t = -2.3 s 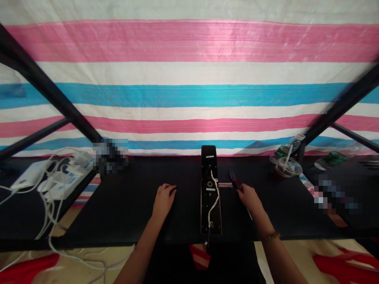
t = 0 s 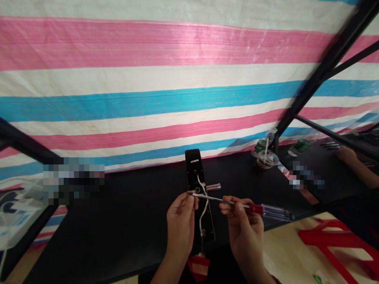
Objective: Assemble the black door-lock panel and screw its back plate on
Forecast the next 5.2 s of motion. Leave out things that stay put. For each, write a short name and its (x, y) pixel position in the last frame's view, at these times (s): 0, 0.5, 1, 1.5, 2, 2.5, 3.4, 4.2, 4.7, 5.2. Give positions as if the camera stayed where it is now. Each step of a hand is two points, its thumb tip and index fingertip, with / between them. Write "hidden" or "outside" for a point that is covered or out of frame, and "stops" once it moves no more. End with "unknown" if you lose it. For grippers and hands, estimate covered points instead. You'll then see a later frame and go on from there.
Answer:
screwdriver with red and clear purple handle: (253, 208) (219, 146) (214, 144) (212, 142) (213, 142) (213, 143) (211, 145) (211, 145) (208, 142) (206, 139)
left hand: (193, 196)/(192, 193) (191, 180)/(186, 170) stops
right hand: (237, 202)/(235, 202) (213, 144)/(209, 148) (208, 144)/(205, 149) (206, 144)/(205, 146) (207, 143)/(205, 147) (206, 144)/(204, 148) (205, 145)/(203, 149) (205, 146)/(203, 150) (200, 143)/(203, 147) (198, 142)/(200, 143)

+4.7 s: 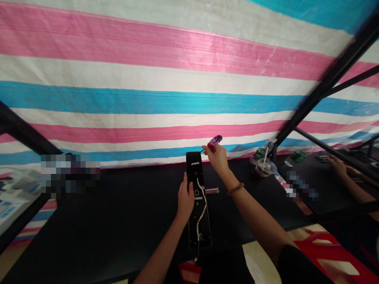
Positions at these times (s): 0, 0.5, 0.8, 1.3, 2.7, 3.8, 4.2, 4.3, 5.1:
screwdriver with red and clear purple handle: (211, 145) (209, 142) (209, 143) (207, 141) (249, 215) (259, 265) (237, 214) (228, 205) (206, 185)
small screw: hidden hidden hidden hidden hidden (184, 225) (194, 201) (193, 194) hidden
left hand: (191, 182)/(186, 173) (190, 182)/(185, 173) (190, 182)/(185, 172) (190, 182)/(185, 172) (168, 203)/(169, 205) (185, 227)/(179, 224) (190, 207)/(187, 200) (190, 203)/(186, 195) (190, 205)/(189, 194)
right hand: (204, 146)/(205, 150) (201, 144)/(203, 146) (201, 145)/(202, 147) (201, 146)/(201, 147) (235, 213)/(231, 212) (224, 256)/(214, 250) (218, 208)/(212, 206) (212, 202)/(207, 199) (196, 188)/(191, 188)

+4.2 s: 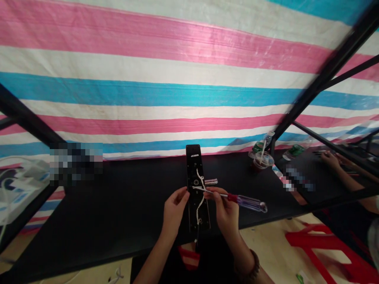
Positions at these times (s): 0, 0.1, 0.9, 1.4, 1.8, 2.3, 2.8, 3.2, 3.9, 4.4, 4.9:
screwdriver with red and clear purple handle: (232, 198) (224, 191) (204, 174) (209, 180) (225, 181) (229, 176) (216, 175) (205, 177) (198, 167) (199, 168) (200, 171)
small screw: (193, 187) (192, 181) hidden hidden (190, 182) (192, 198) hidden hidden hidden hidden hidden
left hand: (189, 194)/(186, 189) (189, 191)/(186, 185) (190, 194)/(189, 184) (188, 190)/(186, 182) (188, 184)/(190, 181) (190, 199)/(194, 197) (189, 192)/(186, 183) (190, 195)/(189, 185) (193, 200)/(187, 187) stops
right hand: (215, 193)/(209, 192) (209, 188)/(205, 186) (195, 176)/(191, 177) (199, 179)/(195, 178) (209, 179)/(204, 181) (215, 180)/(210, 185) (203, 176)/(199, 178) (193, 179)/(191, 179) (188, 175)/(189, 174) stops

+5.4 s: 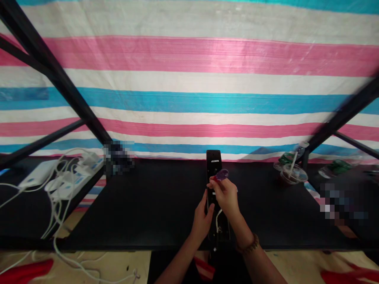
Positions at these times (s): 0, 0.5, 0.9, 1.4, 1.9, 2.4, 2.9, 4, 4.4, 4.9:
screwdriver with red and clear purple handle: (217, 178) (216, 174) (216, 180) (219, 175) (214, 179) (218, 186) (255, 205) (241, 190) stops
left hand: (212, 204)/(208, 190) (212, 203)/(208, 190) (213, 203)/(207, 189) (213, 203)/(208, 189) (213, 203)/(208, 189) (213, 199)/(211, 185) (214, 197)/(211, 183) (210, 203)/(209, 192) stops
right hand: (211, 180)/(211, 180) (211, 178)/(211, 177) (209, 180)/(208, 179) (212, 178)/(211, 181) (209, 180)/(210, 181) (210, 183)/(212, 185) (248, 199)/(245, 201) (246, 198)/(245, 199) (244, 199)/(245, 199) (242, 198)/(245, 200)

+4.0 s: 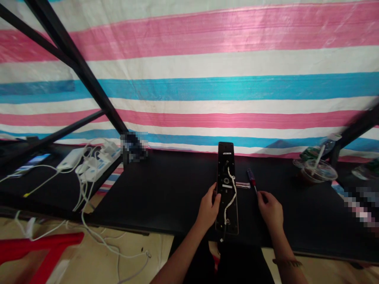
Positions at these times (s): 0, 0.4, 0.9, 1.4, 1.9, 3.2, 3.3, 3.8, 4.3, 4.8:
screwdriver with red and clear purple handle: (253, 184) (253, 183) (255, 183) (253, 183) (255, 183) (237, 165) (233, 165) (225, 160) (222, 158) (227, 159)
right hand: (259, 192)/(259, 194) (257, 193)/(258, 194) (255, 192)/(257, 195) (255, 192)/(257, 195) (256, 192)/(258, 196) (228, 171)/(225, 170) (227, 170)/(223, 170) (222, 167)/(219, 171) (221, 165)/(217, 166) (222, 165)/(219, 162)

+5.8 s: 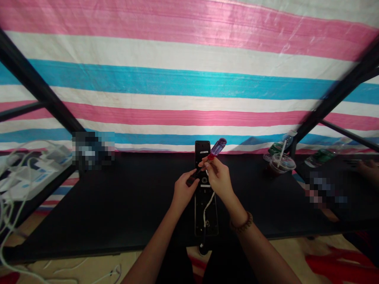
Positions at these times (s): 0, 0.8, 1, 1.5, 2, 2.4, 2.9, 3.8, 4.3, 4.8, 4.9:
screwdriver with red and clear purple handle: (211, 157) (210, 166) (210, 164) (209, 162) (214, 167) (197, 167) (203, 165) (201, 167) (200, 164) (201, 162) (200, 160)
left hand: (197, 179)/(197, 170) (198, 180)/(197, 171) (200, 183)/(197, 172) (199, 184)/(196, 174) (199, 185)/(196, 174) stops
right hand: (206, 163)/(203, 161) (202, 170)/(198, 172) (200, 168)/(198, 169) (202, 169)/(200, 170) (206, 172)/(201, 173) (194, 173)/(193, 172) (196, 171)/(196, 171) (196, 174)/(194, 172) (195, 171)/(194, 172) (196, 170)/(196, 168) (196, 170)/(196, 168)

